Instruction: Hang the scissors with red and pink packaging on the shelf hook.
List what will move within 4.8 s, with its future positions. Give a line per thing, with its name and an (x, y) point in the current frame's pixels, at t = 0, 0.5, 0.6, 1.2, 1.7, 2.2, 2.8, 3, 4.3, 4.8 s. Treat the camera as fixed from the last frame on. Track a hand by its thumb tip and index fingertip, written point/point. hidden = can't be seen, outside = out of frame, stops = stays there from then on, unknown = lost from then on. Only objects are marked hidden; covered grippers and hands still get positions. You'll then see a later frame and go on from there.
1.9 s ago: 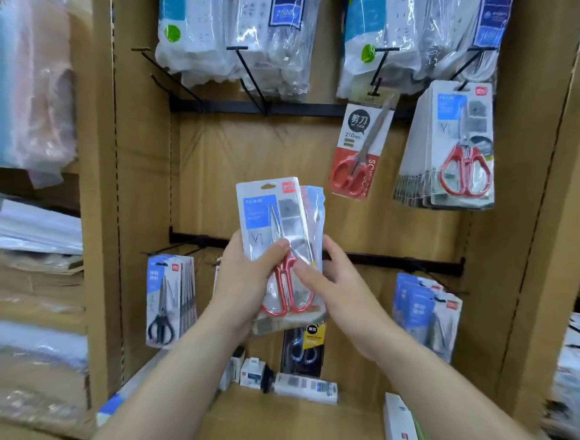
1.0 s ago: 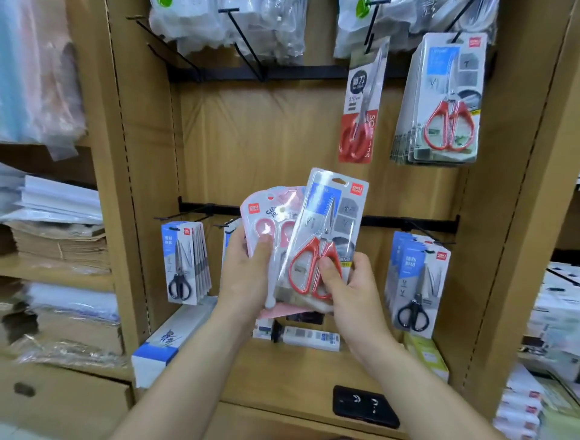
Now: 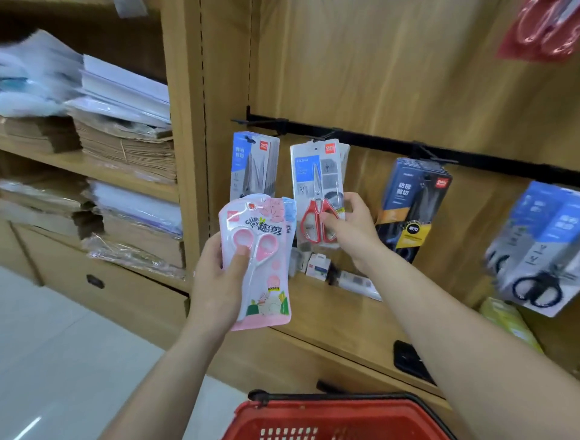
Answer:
child scissors in pink pack: (258, 263) (260, 274) (263, 275) (322, 281) (387, 132) outside outside outside outside hidden
child scissors in light blue pack: (288, 213) (289, 228) (289, 228) (274, 273) (310, 163) (300, 24) (284, 24) (288, 19) outside outside
left hand: (246, 239)/(247, 232) (244, 251)/(245, 242) (244, 255)/(245, 246) (272, 273)/(262, 250) (306, 149)/(291, 123) (293, 6)/outside (275, 1)/outside outside outside (308, 21)/outside
right hand: (320, 212)/(329, 199) (308, 225)/(319, 218) (284, 257)/(289, 255) (317, 292)/(338, 270) (387, 133)/(405, 112) outside outside outside outside outside

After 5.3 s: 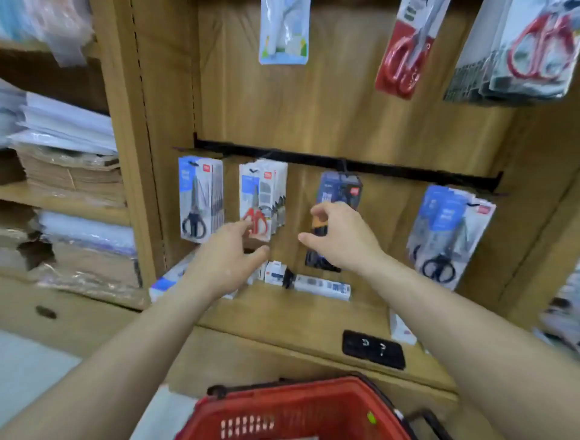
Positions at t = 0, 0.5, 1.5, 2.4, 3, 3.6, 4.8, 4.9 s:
left hand: (268, 244)/(256, 222) outside outside outside outside outside outside outside
right hand: (297, 233)/(311, 210) outside outside outside outside outside outside outside

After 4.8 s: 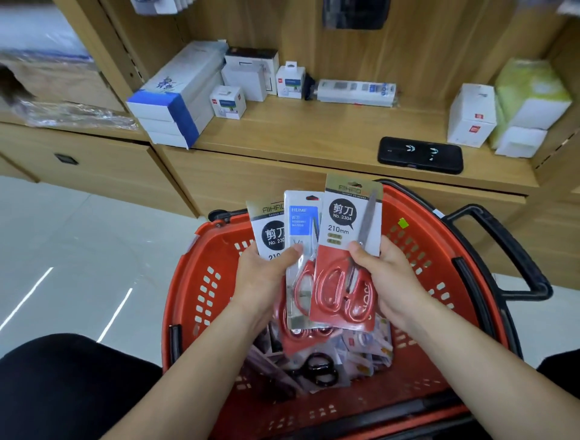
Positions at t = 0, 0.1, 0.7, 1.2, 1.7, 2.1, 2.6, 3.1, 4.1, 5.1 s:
large scissors in red, white and gold pack: (346, 252) (357, 252) (402, 89) hidden hidden hidden hidden hidden hidden hidden
small red scissors in white and blue pack: (302, 259) (302, 256) (298, 104) hidden hidden hidden hidden hidden outside outside
large scissors in red, white and gold pack: (276, 268) (268, 265) (219, 95) hidden hidden hidden hidden hidden hidden outside
left hand: (302, 251)/(299, 238) (292, 244)/(288, 230) (278, 80)/(264, 56) unknown
right hand: (350, 245)/(346, 235) (359, 243)/(356, 231) (410, 109)/(418, 60) unknown

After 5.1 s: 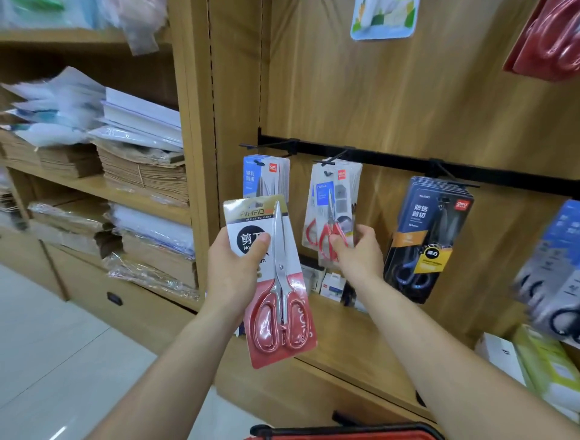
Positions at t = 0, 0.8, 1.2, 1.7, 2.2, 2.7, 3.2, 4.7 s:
small red scissors in white and blue pack: (333, 216) (344, 206) stops
large scissors in red, white and gold pack: (271, 281) (404, 256) (547, 190) outside outside outside outside outside
child scissors in light blue pack: hidden (351, 250) (403, 215) (476, 74) (474, 64) (475, 67) (457, 75) outside
left hand: (265, 231)/(257, 225) (367, 233)/(372, 233) (402, 177)/(406, 172) (497, 6)/(514, 0) (492, 0)/outside (496, 1)/outside (455, 26)/(455, 27) (326, 79)/(309, 60)
right hand: (333, 234)/(349, 228) (407, 289)/(409, 273) (549, 208)/(554, 196) outside outside outside (484, 98)/(494, 74) (393, 71)/(429, 43)

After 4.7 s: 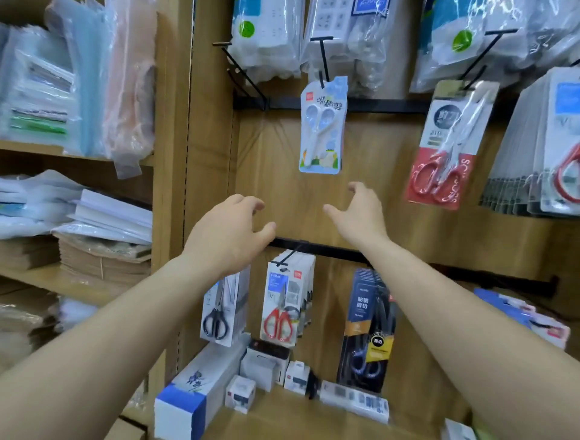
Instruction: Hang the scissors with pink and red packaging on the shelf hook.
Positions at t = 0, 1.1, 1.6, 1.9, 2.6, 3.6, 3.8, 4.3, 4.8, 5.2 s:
left hand: (274, 217)/(263, 199) outside outside outside outside outside outside outside outside outside
right hand: (326, 203)/(350, 184) outside outside outside outside outside outside outside outside outside

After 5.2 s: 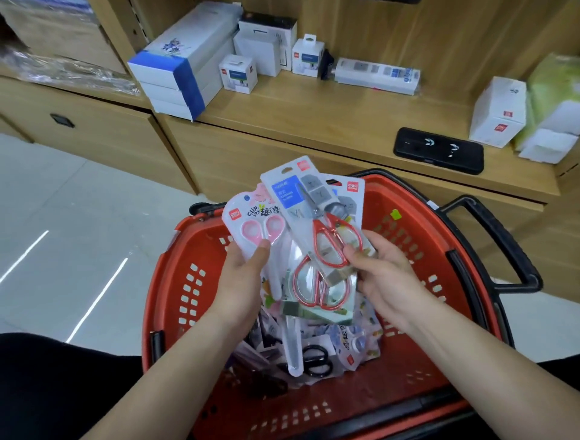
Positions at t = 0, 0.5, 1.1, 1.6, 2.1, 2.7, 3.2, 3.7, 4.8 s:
child scissors in pink pack: (256, 238) (250, 225) (209, 110) (101, 12) outside outside (89, 19) (221, 18) hidden
long scissors in tapered white pack: (290, 322) (283, 325) (239, 229) (178, 157) (142, 131) (151, 138) (183, 156) (254, 146) hidden
small red scissors in white and blue pack: (317, 220) (325, 209) (349, 152) outside outside outside outside stops
large red scissors in white and blue pack: (322, 268) (294, 259) (268, 154) (185, 57) (130, 19) (145, 29) (179, 50) (369, 46) hidden
left hand: (267, 234)/(263, 224) (286, 250)/(264, 222) (255, 153)/(225, 116) (177, 57)/(129, 11) (109, 21)/outside (126, 26)/outside (159, 54)/(123, 13) outside unknown
right hand: (343, 251)/(337, 237) (338, 247)/(338, 241) (345, 209)/(358, 168) outside outside outside (174, 74)/(203, 69) (354, 96)/(385, 58) unknown

